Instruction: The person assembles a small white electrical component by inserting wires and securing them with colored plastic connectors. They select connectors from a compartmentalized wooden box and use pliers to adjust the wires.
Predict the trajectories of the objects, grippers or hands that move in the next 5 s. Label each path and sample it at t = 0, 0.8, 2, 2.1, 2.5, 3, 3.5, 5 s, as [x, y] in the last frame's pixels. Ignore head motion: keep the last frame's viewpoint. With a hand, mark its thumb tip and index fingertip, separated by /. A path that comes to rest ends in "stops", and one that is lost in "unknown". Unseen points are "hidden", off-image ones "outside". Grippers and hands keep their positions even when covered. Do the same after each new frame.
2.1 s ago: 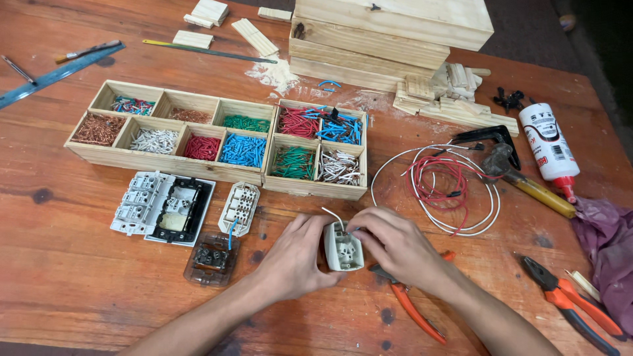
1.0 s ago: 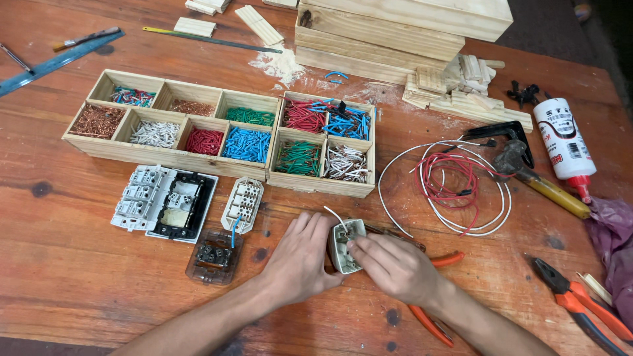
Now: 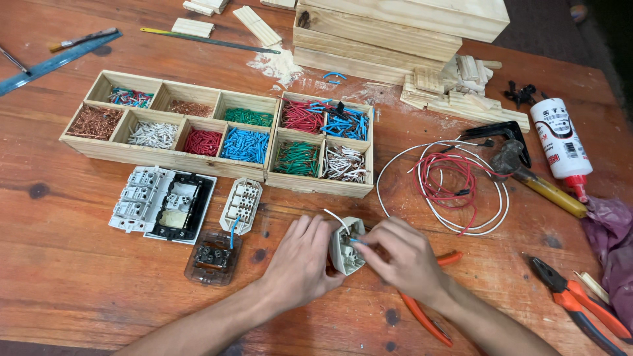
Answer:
left hand: [342, 272]/[338, 227] [342, 268]/[335, 231] [340, 266]/[331, 235] [343, 267]/[331, 237] [342, 272]/[335, 238] [346, 276]/[340, 237] [350, 277]/[339, 237] [349, 284]/[346, 227]
right hand: [352, 246]/[363, 243] [353, 245]/[364, 259] [348, 246]/[364, 259] [355, 243]/[363, 261] [347, 247]/[365, 253] [346, 244]/[361, 245] [355, 235]/[355, 229] [359, 240]/[358, 229]

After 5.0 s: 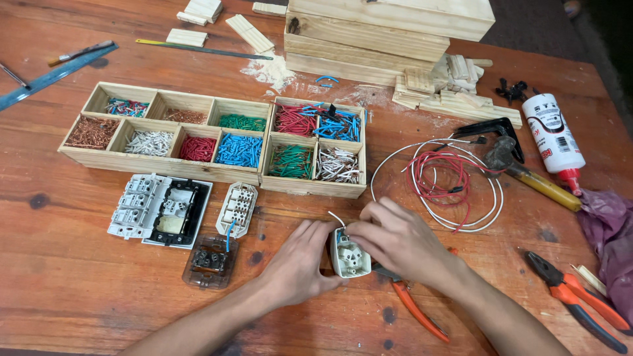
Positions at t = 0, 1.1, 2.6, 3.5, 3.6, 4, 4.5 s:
left hand: [344, 284]/[340, 227] [342, 282]/[339, 225] [344, 281]/[340, 229] [347, 282]/[331, 232] [346, 290]/[328, 229] [342, 255]/[343, 237] [340, 243]/[333, 250]
right hand: [351, 239]/[350, 229] [365, 244]/[349, 243] [361, 241]/[355, 235] [355, 230]/[349, 229] [358, 228]/[353, 225] [355, 241]/[351, 233] [356, 240]/[354, 234]

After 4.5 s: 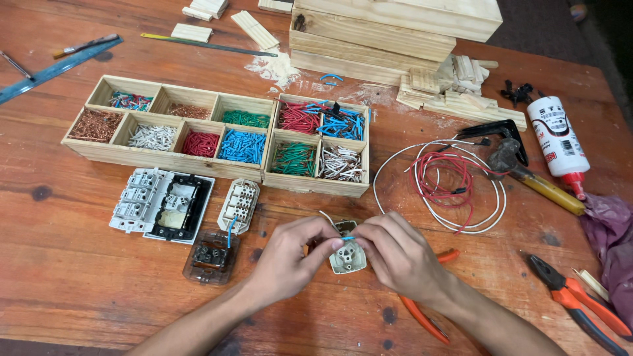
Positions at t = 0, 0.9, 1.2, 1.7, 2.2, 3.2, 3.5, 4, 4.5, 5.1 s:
short blue wire piece: [347, 238] [347, 246] [346, 243] [349, 244] [348, 244] [356, 248] [350, 249] [354, 265] [354, 262] [354, 257]
left hand: [342, 241]/[334, 248] [345, 245]/[335, 257] [343, 242]/[337, 246] [341, 239]/[342, 240] [339, 238]/[336, 248] [326, 237]/[336, 231] [345, 254]/[340, 261] [342, 270]/[336, 274] [345, 267]/[344, 249] [341, 266]/[336, 266]
right hand: [358, 239]/[356, 233] [360, 247]/[353, 242] [360, 244]/[354, 240] [361, 243]/[355, 238] [361, 243]/[355, 238] [360, 246]/[369, 249] [353, 253]/[356, 247] [360, 260]/[372, 268] [351, 255]/[370, 263] [361, 252]/[379, 265]

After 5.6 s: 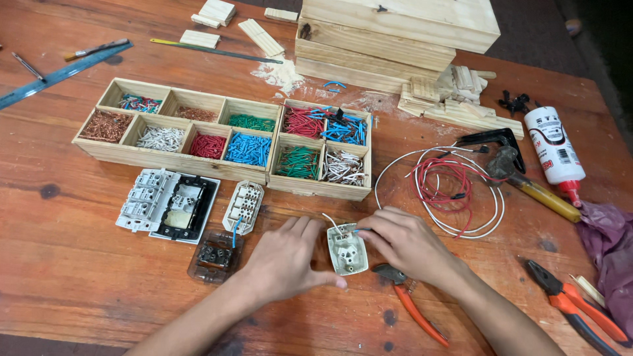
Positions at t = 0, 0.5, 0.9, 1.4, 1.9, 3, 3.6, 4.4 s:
small white socket housing with white wire: [347, 249] [348, 250] [349, 251] [350, 252] [351, 250] [355, 256] [354, 253] [358, 258]
left hand: [347, 289]/[321, 229] [348, 277]/[336, 225] [347, 277]/[339, 226] [350, 277]/[338, 228] [350, 276]/[341, 227] [356, 285]/[347, 233] [356, 286]/[346, 229] [358, 290]/[349, 234]
right hand: [360, 236]/[357, 228] [363, 241]/[351, 231] [362, 241]/[350, 231] [355, 239]/[346, 227] [359, 241]/[346, 234] [340, 237]/[363, 240] [353, 232]/[351, 228] [345, 231]/[353, 232]

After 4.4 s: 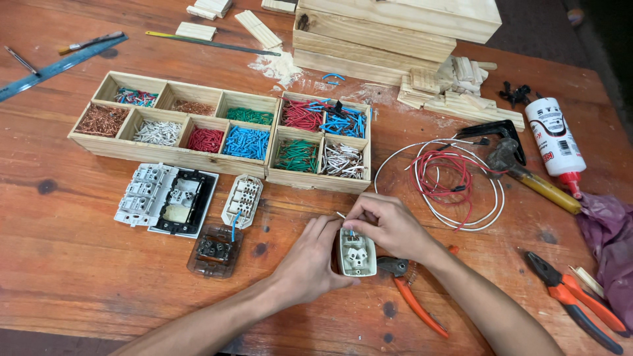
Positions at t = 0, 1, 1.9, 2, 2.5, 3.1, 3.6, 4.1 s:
small white socket housing with white wire: [357, 251] [355, 251] [354, 249] [354, 249] [354, 248] [342, 235] stops
short blue wire piece: [353, 232] [351, 227] [349, 227] [348, 228] [345, 220] [333, 215] stops
left hand: [358, 283]/[348, 228] [350, 284]/[348, 223] [350, 280]/[344, 223] [351, 280]/[343, 228] [352, 281]/[344, 224] [343, 268]/[331, 209] [335, 269]/[329, 210] [331, 222]/[323, 209]
right hand: [344, 225]/[352, 226] [340, 210]/[341, 205] [340, 215]/[345, 216] [341, 220]/[344, 217] [342, 225]/[340, 216] [358, 269]/[353, 207] [346, 267]/[348, 213] [362, 232]/[363, 204]

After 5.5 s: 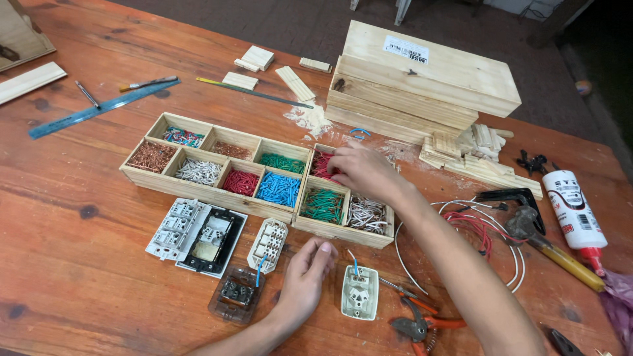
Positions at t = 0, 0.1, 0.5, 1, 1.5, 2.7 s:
left hand: [328, 245]/[334, 260] [327, 246]/[334, 261] [329, 247]/[337, 262] [331, 247]/[338, 263] [332, 246]/[339, 262] [425, 329]/[414, 332]
right hand: [333, 179]/[332, 175] [333, 180]/[332, 176] [334, 173]/[337, 171] [341, 165]/[340, 166] [342, 168]/[343, 165] [471, 276]/[487, 256]

